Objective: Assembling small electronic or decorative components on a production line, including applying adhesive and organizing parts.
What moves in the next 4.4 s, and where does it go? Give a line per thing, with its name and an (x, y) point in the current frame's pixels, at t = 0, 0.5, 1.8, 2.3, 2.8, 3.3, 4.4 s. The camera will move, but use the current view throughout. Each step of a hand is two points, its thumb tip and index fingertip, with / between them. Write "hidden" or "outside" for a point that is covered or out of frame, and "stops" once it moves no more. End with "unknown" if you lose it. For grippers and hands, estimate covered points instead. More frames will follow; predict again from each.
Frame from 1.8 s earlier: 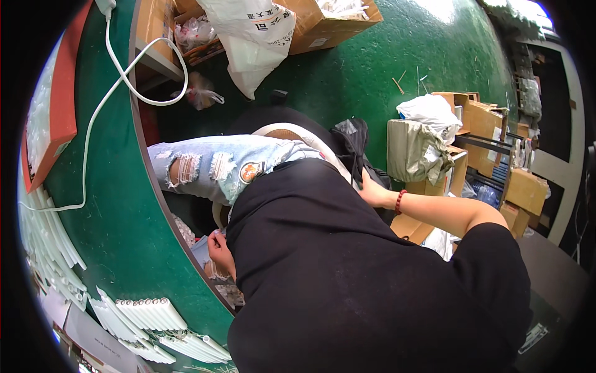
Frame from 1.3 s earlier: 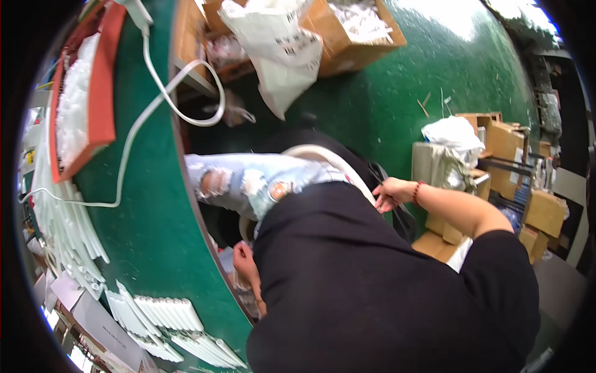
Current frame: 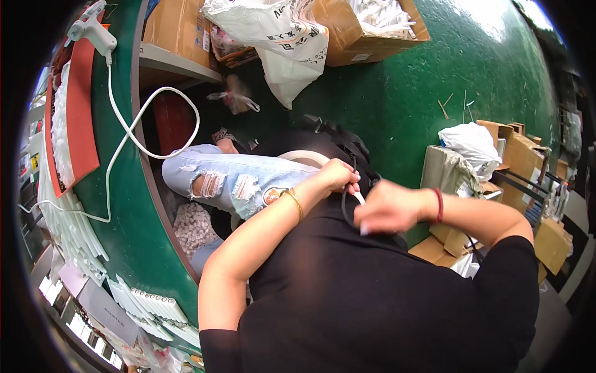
black bag with strap: (343, 149) (351, 156) (343, 136) (327, 134) (320, 143) (320, 130) (318, 138)
left hand: (358, 175)/(357, 178) (355, 173)/(355, 175) (348, 133)/(346, 139) (301, 117)/(305, 115) (301, 130)/(301, 133) (306, 130)/(300, 127) (294, 127)/(297, 130)
right hand: (365, 231)/(369, 222) (343, 139)/(348, 135) (356, 158)/(342, 177) (313, 128)/(325, 133) (324, 117)/(330, 125) (309, 147)/(314, 156) (327, 165)/(322, 172)

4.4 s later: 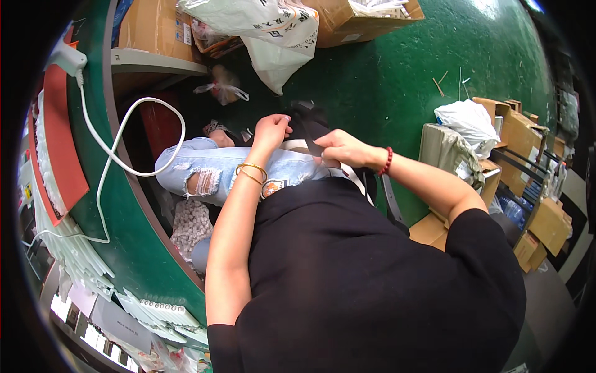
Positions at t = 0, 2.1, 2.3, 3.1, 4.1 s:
black bag with strap: (313, 126) (390, 207) (377, 214) (374, 170) (375, 203)
left hand: (288, 116)/(291, 118) (379, 252)/(376, 249) (380, 251)/(376, 247) (378, 245)/(379, 239) unknown
right hand: (324, 155)/(320, 163) (400, 239)/(401, 254) (378, 262)/(379, 269) (382, 186)/(382, 189) (380, 198)/(376, 196)

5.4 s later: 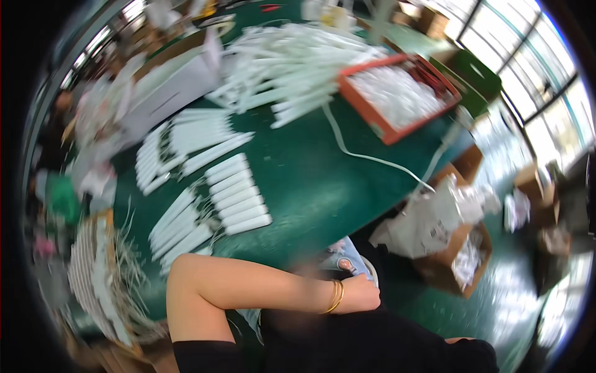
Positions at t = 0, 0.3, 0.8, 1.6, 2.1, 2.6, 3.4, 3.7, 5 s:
glue bottle with yellow label: hidden hidden (346, 20) (346, 20) (346, 20) (346, 20) (346, 20) (346, 20) (364, 24)
left hand: (362, 302)/(361, 301) (342, 291)/(343, 290) (322, 291)/(332, 275) (208, 257)/(203, 248) (217, 256)/(210, 245) (232, 250)/(225, 241) (251, 247)/(229, 214) (255, 244)/(239, 215) (239, 273)/(240, 267)
right hand: (393, 269)/(390, 277) (385, 238)/(388, 239) (393, 253)/(394, 248) (306, 244)/(296, 244) (266, 232)/(256, 224) (268, 232)/(252, 225) (267, 212)/(258, 197) (314, 23)/(313, 24) (365, 5)/(366, 8)

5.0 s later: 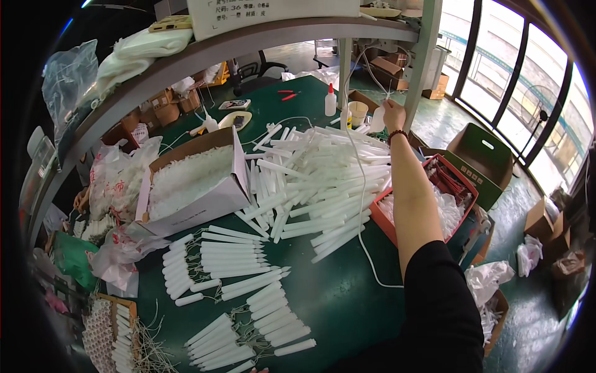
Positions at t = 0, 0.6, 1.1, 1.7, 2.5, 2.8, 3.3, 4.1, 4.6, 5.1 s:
glue bottle with yellow label: (379, 118) (364, 121) (366, 126) (339, 115) (373, 97) (294, 247) (281, 252) stops
left hand: outside outside outside outside outside (283, 372)/(278, 363) (261, 294)/(259, 284) (223, 303)/(231, 281) (224, 331)/(233, 310) (246, 345)/(246, 325)
right hand: (381, 99)/(381, 100) (366, 104)/(367, 106) (366, 106)/(370, 108) (347, 97)/(351, 97) (392, 63)/(383, 63) (296, 217)/(291, 215) (290, 231)/(293, 220) (279, 288)/(272, 268) (297, 293)/(286, 276) (320, 315)/(308, 294)

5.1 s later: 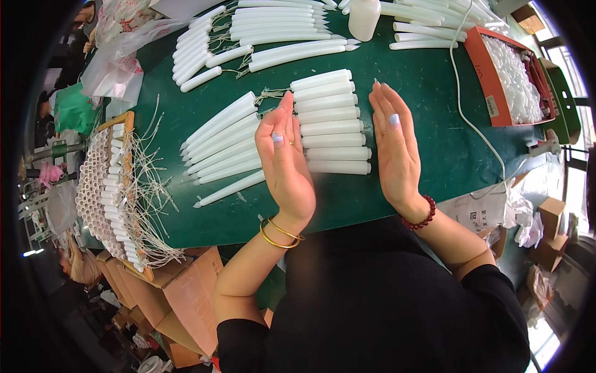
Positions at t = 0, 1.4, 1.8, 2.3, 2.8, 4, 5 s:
glue bottle with yellow label: (364, 17) (338, 63) (291, 43) (300, 57) (301, 58) (294, 43) (302, 27)
left hand: (274, 134)/(282, 104) (357, 117)/(334, 65) (345, 205)/(352, 188) (351, 200)/(355, 175) (350, 200)/(356, 177) stops
right hand: (396, 114)/(382, 85) (350, 20)/(314, 44) (283, 11)/(272, 43) (281, 38)/(276, 48) (288, 34)/(278, 48) (274, 20)/(268, 33) (284, 0)/(279, 11)

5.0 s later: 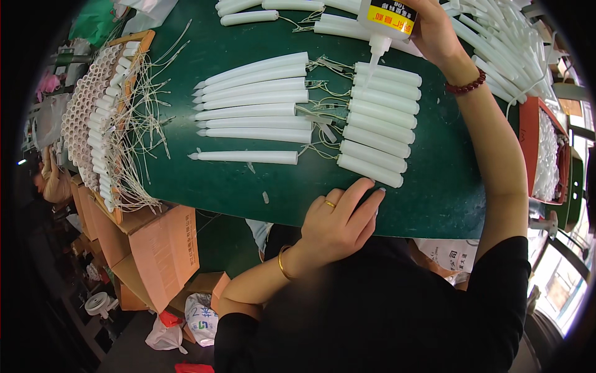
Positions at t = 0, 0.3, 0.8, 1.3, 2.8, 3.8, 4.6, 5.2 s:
glue bottle with yellow label: (388, 13) (389, 10) (392, 5) (399, 3) outside hidden hidden hidden
long white LED taper candle: (246, 157) (246, 157) (246, 157) (246, 157) (246, 157) (238, 155) (217, 137) (221, 138)
short white wired battery tube: (370, 171) (370, 171) (370, 171) (370, 171) (370, 171) (363, 165) (304, 144) (304, 144)
left hand: (362, 207)/(378, 191) (361, 206)/(377, 191) (361, 206)/(377, 191) (361, 206)/(377, 191) (355, 200)/(369, 188) (286, 169)/(281, 146) (244, 132)/(239, 109) (247, 128)/(244, 126)
right hand: outside outside outside outside outside (382, 181)/(378, 171) (457, 251)/(455, 237) (409, 227)/(421, 218)

